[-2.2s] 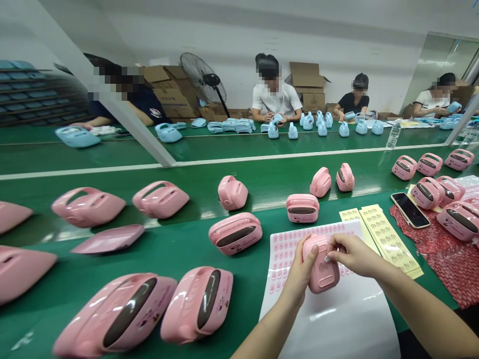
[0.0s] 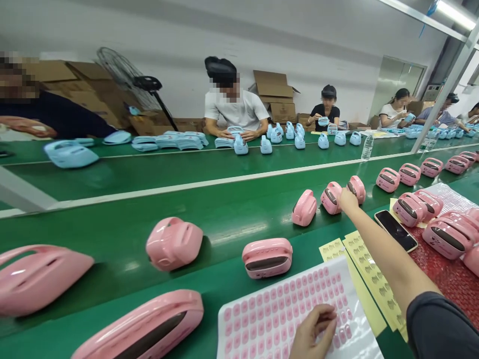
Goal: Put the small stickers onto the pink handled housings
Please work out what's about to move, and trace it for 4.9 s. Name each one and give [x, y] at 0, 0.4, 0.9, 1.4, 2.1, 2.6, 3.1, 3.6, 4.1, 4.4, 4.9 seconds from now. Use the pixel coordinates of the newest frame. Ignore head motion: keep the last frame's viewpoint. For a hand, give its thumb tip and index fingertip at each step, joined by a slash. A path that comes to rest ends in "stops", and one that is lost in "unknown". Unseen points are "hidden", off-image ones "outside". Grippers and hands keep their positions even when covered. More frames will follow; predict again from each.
pink handled housing: [332, 197] [327, 273] [303, 309] [301, 309] [299, 308] [302, 354] [303, 348] [292, 352] outside [257, 356] outside
left hand: [334, 321]/[335, 315] [300, 353]/[307, 288] [266, 311]/[285, 280] [275, 299]/[286, 277] [276, 291]/[286, 272] [295, 315]/[281, 296] [294, 311]/[280, 298] [298, 343]/[269, 309] [247, 343]/[248, 320] [228, 355]/[248, 320] outside/[260, 335]
right hand: [334, 193]/[338, 192] [343, 252]/[336, 258] [347, 246]/[344, 253] [354, 243]/[353, 246] [344, 241]/[347, 243] [313, 331]/[320, 325] [310, 322]/[318, 325] [339, 284]/[336, 288] [329, 274]/[318, 272] [315, 307]/[320, 287] outside/[300, 319]

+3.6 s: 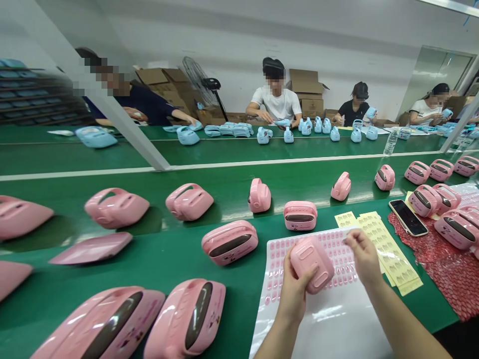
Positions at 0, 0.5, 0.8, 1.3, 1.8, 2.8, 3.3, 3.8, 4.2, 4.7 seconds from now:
pink handled housing: [312, 264] [293, 269] [289, 266] [293, 272] [296, 275] [298, 278] [292, 279] [317, 291] [321, 294] [321, 293]
left hand: [315, 263]/[297, 245] [283, 259]/[283, 249] [272, 262]/[283, 248] [277, 268]/[292, 254] [282, 271]/[295, 255] [288, 272]/[295, 256] [278, 272]/[291, 258] [312, 321]/[302, 273] [311, 324]/[304, 278] [312, 327]/[304, 277]
right hand: [348, 236]/[345, 239] [341, 238]/[332, 235] [328, 245]/[333, 237] [310, 267]/[318, 250] [314, 269]/[313, 259] [309, 284]/[328, 228] [320, 282]/[311, 263] [331, 280]/[312, 252] [331, 285]/[305, 251] [330, 280]/[316, 249]

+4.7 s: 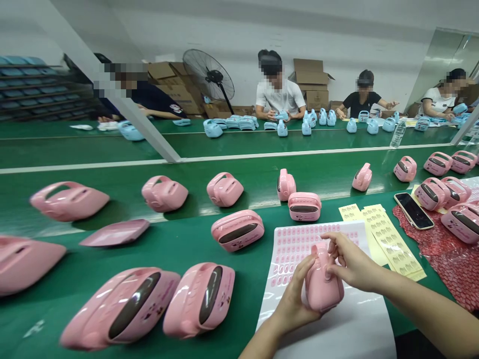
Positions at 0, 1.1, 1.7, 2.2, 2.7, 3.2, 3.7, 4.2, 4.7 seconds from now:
pink handled housing: [323, 279] [324, 280] [341, 225] [340, 162] [347, 170] stops
pink handled housing: [362, 177] [362, 177] [362, 177] [362, 177] [381, 170] [321, 253] [311, 249] [310, 246] [318, 253]
left hand: [314, 310]/[307, 264] [321, 305]/[313, 261] [318, 261]/[305, 231] unknown
right hand: [332, 267]/[319, 238] [326, 279]/[318, 242] [347, 216]/[345, 201] [340, 169]/[347, 159] [389, 173]/[399, 167] [336, 227]/[336, 219] [349, 206]/[350, 206] [349, 206]/[355, 210] [326, 246]/[332, 245]

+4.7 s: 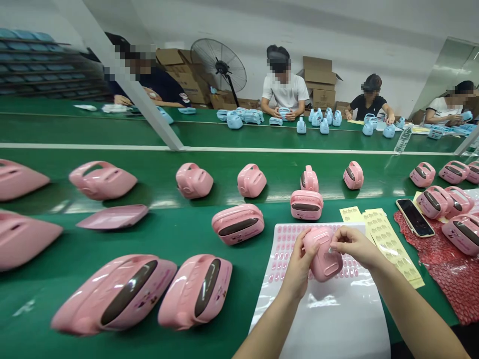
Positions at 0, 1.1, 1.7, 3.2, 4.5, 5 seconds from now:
pink handled housing: [323, 253] [298, 257] [293, 256] [305, 259] [335, 283] [372, 220]
left hand: [317, 240]/[312, 229] [295, 247]/[295, 238] [274, 250]/[286, 238] [284, 248]/[297, 235] [318, 321]/[317, 261] [332, 271]/[332, 237]
right hand: [328, 247]/[334, 246] [348, 220]/[345, 213] [330, 236]/[334, 228] [328, 244]/[340, 215] [329, 254]/[327, 221] [373, 215]/[373, 196]

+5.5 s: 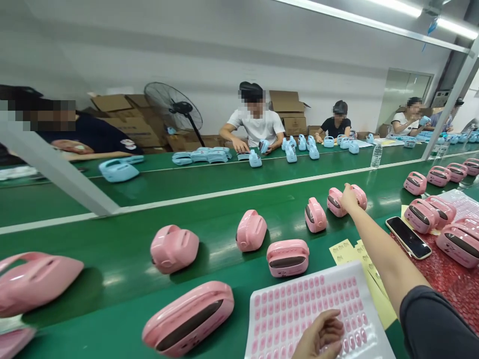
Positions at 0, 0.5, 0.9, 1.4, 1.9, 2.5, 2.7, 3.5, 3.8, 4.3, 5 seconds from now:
pink handled housing: [364, 238] [354, 210] stops
pink handled housing: [315, 214] [325, 217] [314, 329] [299, 315] [299, 317] [320, 335] [320, 335] [309, 333] [296, 330] [286, 333] [295, 341]
left hand: [338, 347]/[341, 315] [334, 335]/[336, 312] outside/[305, 314] [263, 317]/[280, 289] [277, 304]/[288, 284] [309, 311]/[298, 290] [309, 312]/[299, 292] [307, 318]/[292, 301] [294, 317]/[282, 303] [260, 338]/[281, 304] [273, 341]/[294, 311]

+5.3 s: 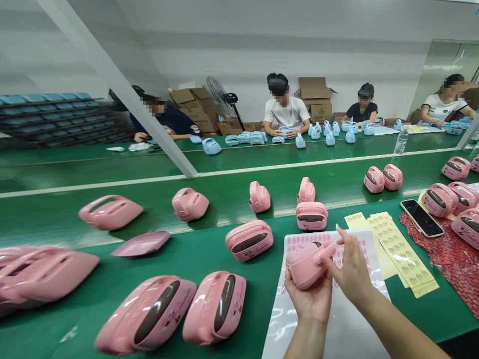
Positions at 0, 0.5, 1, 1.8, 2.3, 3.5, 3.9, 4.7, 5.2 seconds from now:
pink handled housing: [308, 263] [314, 261] [332, 281] [332, 284] [339, 292] [357, 178] stops
pink handled housing: [306, 190] [306, 190] [306, 190] [306, 190] [306, 190] [315, 190] [329, 173] [318, 254] [318, 254]
left hand: [295, 260]/[309, 247] [294, 260]/[308, 245] [337, 310]/[318, 258] [335, 319]/[316, 261] [336, 335]/[323, 271] [332, 263]/[335, 263] [323, 255]/[327, 251] [295, 252]/[307, 239] [300, 253]/[306, 240]
right hand: [327, 253]/[333, 231] [345, 229]/[350, 213] [338, 270]/[326, 240] [336, 272]/[326, 244] [334, 257]/[339, 223] [316, 183]/[328, 170] [336, 182]/[347, 157] [360, 221]/[355, 215] [354, 216]/[352, 213]

